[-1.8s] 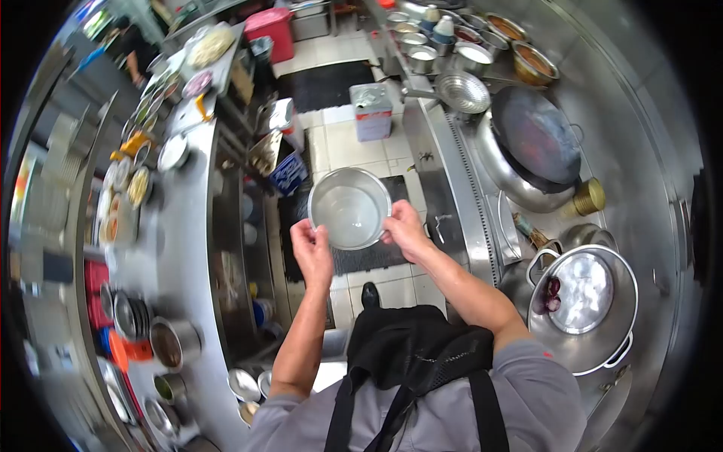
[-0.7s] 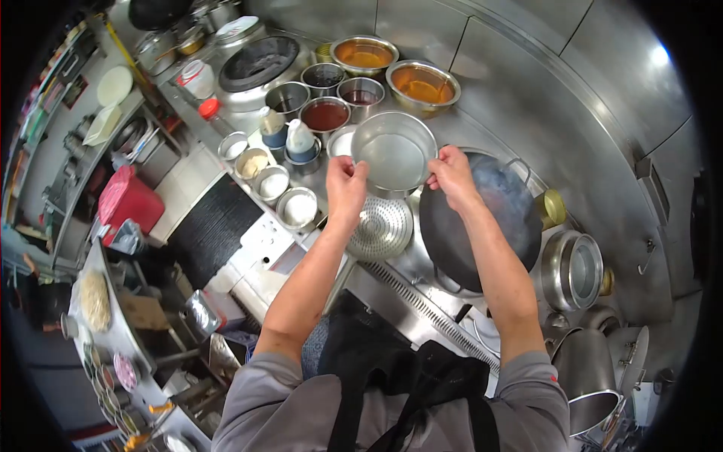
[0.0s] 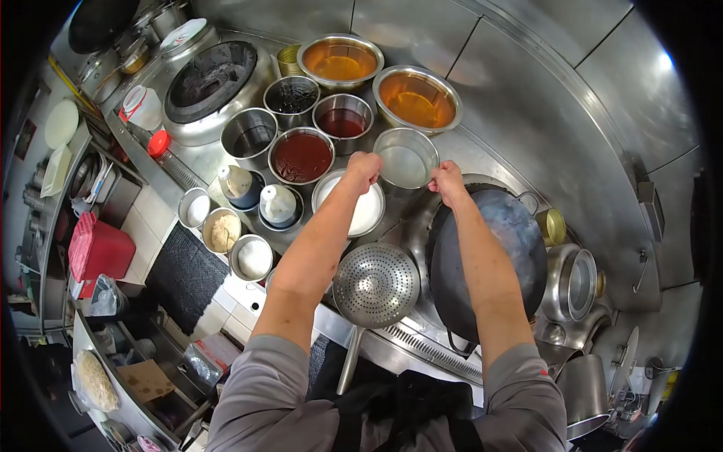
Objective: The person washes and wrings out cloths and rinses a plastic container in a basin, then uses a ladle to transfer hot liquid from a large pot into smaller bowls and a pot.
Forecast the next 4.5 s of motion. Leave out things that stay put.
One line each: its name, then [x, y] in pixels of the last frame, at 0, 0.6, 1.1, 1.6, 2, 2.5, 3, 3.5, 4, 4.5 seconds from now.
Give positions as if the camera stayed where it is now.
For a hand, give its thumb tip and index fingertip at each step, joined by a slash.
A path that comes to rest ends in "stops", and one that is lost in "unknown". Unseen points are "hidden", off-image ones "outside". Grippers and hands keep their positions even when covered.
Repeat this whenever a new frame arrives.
small steel bowl: [404, 160] [391, 159] stops
steel ladle with wooden handle: hidden hidden hidden hidden hidden [537, 401] [572, 397] [608, 396] [619, 391] [638, 386]
left hand: [380, 164]/[378, 162] [366, 159]/[367, 161] [349, 153]/[346, 148] [349, 357]/[348, 345] [485, 400]/[488, 392] [527, 421]/[528, 417] [523, 434]/[521, 431] [507, 425]/[505, 421] [479, 420]/[479, 416] [451, 413]/[451, 409]
right hand: [431, 172]/[436, 169] [415, 174]/[422, 171] [429, 181]/[443, 171] [468, 394]/[463, 385] [480, 434]/[479, 434] [529, 412]/[535, 408] [554, 419]/[556, 415] [596, 415]/[599, 412] [625, 403]/[623, 406] [644, 405]/[641, 406]

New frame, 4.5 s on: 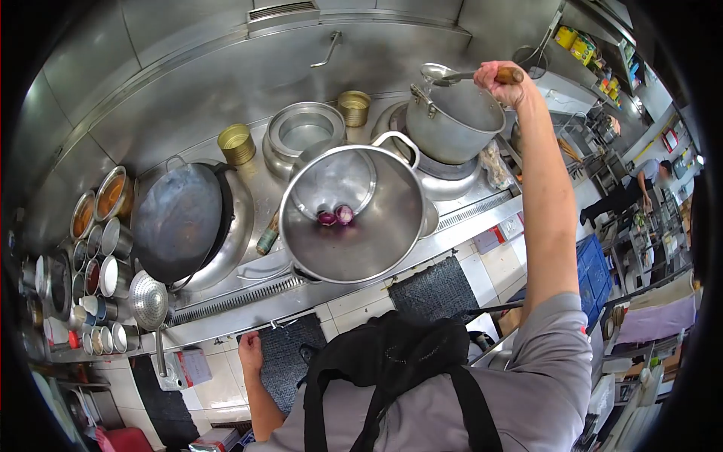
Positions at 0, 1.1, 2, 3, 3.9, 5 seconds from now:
steel ladle with wooden handle: [465, 76] [215, 66] [118, 154] [87, 245] [107, 257] [91, 253]
left hand: [256, 337]/[256, 334] [225, 417]/[226, 415] [227, 425]/[227, 423] [205, 436]/[205, 435] [207, 433]/[207, 431] [201, 428]/[201, 427]
right hand: [484, 61]/[485, 69] [209, 44]/[211, 51] [108, 150]/[110, 153] [84, 253]/[87, 255] [112, 271]/[109, 258] [84, 253]/[87, 254]

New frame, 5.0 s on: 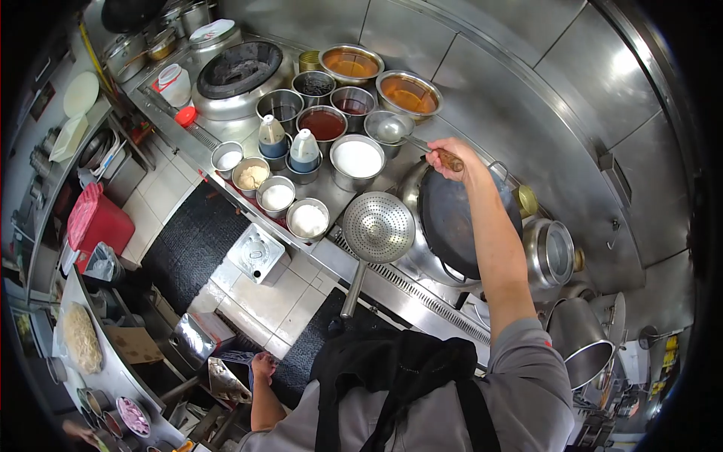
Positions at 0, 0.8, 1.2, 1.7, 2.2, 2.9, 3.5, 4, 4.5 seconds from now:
small steel bowl: hidden hidden hidden [549, 365] [549, 365] [550, 361] [577, 410] outside outside
steel ladle with wooden handle: [418, 145] [544, 195] [630, 387] [586, 399] [562, 366] [570, 376] stops
left hand: [268, 354]/[270, 353] [294, 351]/[293, 352] [437, 357]/[435, 352] [506, 371]/[507, 368] [538, 389]/[539, 386] [547, 357]/[548, 352] [579, 398]/[580, 394] outside outside
right hand: [430, 144]/[431, 149] [501, 248]/[514, 218] [591, 404]/[610, 397] [557, 409]/[566, 403] [527, 378]/[538, 369] [552, 375]/[553, 372] [573, 425]/[573, 425] outside outside

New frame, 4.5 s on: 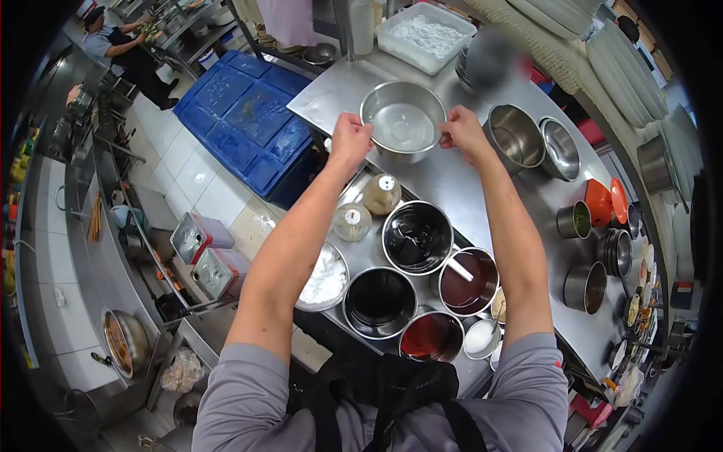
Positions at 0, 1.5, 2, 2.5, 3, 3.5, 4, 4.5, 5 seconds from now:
small steel bowl: [403, 120] [417, 138] stops
left hand: [373, 126]/[363, 122] [311, 447]/outside outside outside outside outside outside outside [285, 450]/[280, 444]
right hand: [439, 124]/[448, 122] [297, 419]/[293, 412] [292, 427]/[289, 423] [296, 437]/[293, 433] outside outside outside outside outside

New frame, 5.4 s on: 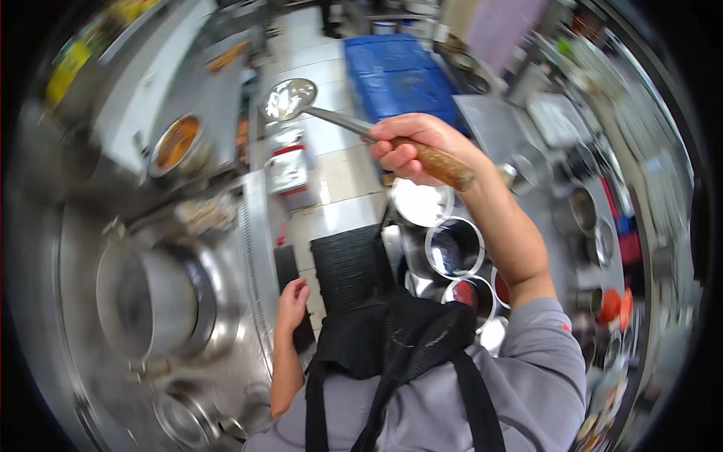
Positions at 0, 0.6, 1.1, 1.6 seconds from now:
steel ladle with wooden handle: [356, 127] [568, 164] [574, 189] [563, 194]
left hand: [307, 288]/[304, 281] [345, 260]/[344, 255] [351, 254]/[351, 249] [349, 253]/[348, 249]
right hand: [378, 129]/[386, 139] [570, 186]/[571, 194] [562, 216]/[563, 214] [546, 239]/[559, 224]

